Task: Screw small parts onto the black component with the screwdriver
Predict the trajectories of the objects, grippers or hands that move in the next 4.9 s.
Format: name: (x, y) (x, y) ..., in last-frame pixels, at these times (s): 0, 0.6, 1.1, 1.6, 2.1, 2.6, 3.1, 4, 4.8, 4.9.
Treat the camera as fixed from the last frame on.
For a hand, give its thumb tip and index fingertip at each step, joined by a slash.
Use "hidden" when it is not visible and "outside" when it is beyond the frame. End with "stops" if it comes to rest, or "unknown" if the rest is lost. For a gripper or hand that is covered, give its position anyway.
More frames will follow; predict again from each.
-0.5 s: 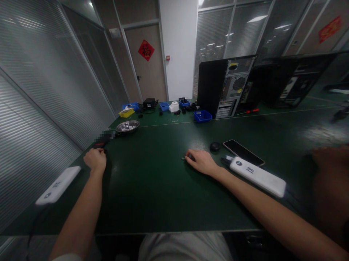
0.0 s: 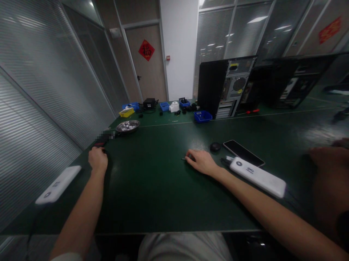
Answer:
small black component: (105, 150) (107, 150) (109, 150) (128, 145) (127, 144) (120, 145) (120, 146) (173, 157) (177, 163) (177, 163)
left hand: (103, 152)/(105, 150) (103, 152)/(104, 151) (109, 150)/(109, 150) (129, 147)/(130, 145) (127, 146)/(128, 143) (119, 146)/(120, 144) (120, 147)/(121, 145) (168, 158)/(168, 157) (175, 165)/(177, 162) (174, 165)/(177, 162)

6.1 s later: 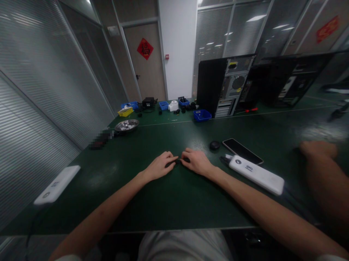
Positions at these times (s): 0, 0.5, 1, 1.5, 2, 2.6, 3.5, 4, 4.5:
small black component: (177, 161) (178, 163) (133, 144) (108, 149) (108, 149) (109, 149) (175, 156) (177, 161) (177, 162)
left hand: (175, 165)/(181, 158) (175, 164)/(182, 158) (132, 147)/(134, 144) (107, 148)/(106, 147) (106, 149)/(107, 147) (107, 149)/(106, 149) (169, 156)/(172, 155) (175, 163)/(178, 160) (175, 164)/(178, 161)
right hand: (182, 161)/(184, 161) (187, 157)/(190, 157) (188, 158)/(190, 157) (187, 158)/(190, 157) (187, 158)/(190, 157) (187, 158)/(190, 157) (187, 158)/(190, 157) (185, 159)/(187, 159) (185, 163)/(185, 162)

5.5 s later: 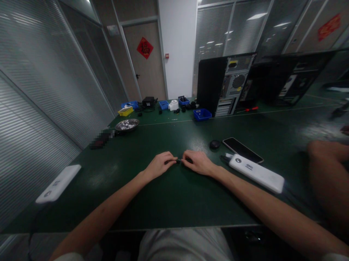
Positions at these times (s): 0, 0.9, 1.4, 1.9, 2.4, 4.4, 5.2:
small black component: (178, 161) (178, 160) (178, 159) (178, 160) (154, 147) (106, 149) (106, 149)
left hand: (175, 163)/(179, 161) (175, 162)/(180, 158) (176, 162)/(182, 154) (175, 162)/(182, 156) (151, 148)/(155, 145) (105, 151)/(106, 148) (104, 150)/(104, 150)

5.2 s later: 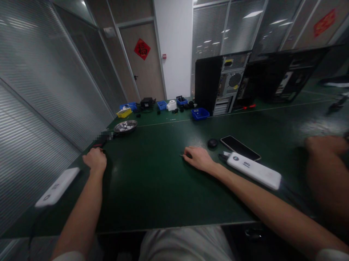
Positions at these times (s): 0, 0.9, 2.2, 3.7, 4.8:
small black component: (104, 152) (178, 160) (177, 160) (178, 160) (110, 149)
left hand: (103, 152)/(102, 152) (175, 162)/(179, 162) (174, 161)/(178, 159) (176, 163)/(182, 155) (109, 150)/(108, 148)

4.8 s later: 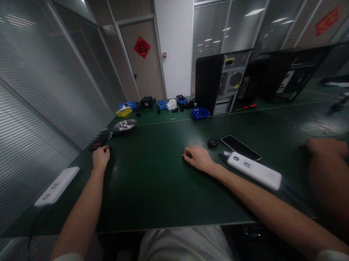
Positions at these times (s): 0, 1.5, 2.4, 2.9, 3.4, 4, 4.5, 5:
small black component: (110, 149) (109, 149) (179, 158) stops
left hand: (109, 149)/(108, 147) (107, 150)/(108, 148) (176, 161)/(180, 160) (176, 160)/(178, 157) (176, 160)/(178, 158) (175, 161)/(179, 158) (175, 162)/(181, 159) (177, 162)/(182, 155)

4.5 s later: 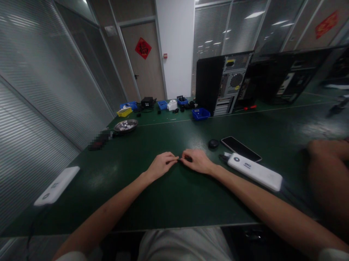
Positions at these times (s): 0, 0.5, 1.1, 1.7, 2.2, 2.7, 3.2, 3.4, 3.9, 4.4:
small black-handled screwdriver: (187, 159) (186, 157) (191, 155) (190, 152) (190, 150) (189, 150) (189, 152) stops
small black component: (179, 160) (178, 159) (177, 157) (136, 144) (111, 149) stops
left hand: (176, 162)/(181, 160) (178, 162)/(182, 155) (175, 159)/(180, 156) (136, 146)/(137, 142) (110, 149)/(109, 149) (109, 150)/(108, 149) (106, 150)/(105, 150) (106, 150)/(103, 150) (109, 148)/(104, 150) (110, 148)/(106, 151)
right hand: (183, 161)/(184, 161) (182, 157)/(184, 157) (186, 153)/(189, 155) (186, 151)/(187, 155) (186, 149)/(187, 154) (185, 148)/(186, 153) (185, 151)/(187, 154) (185, 151)/(187, 155) stops

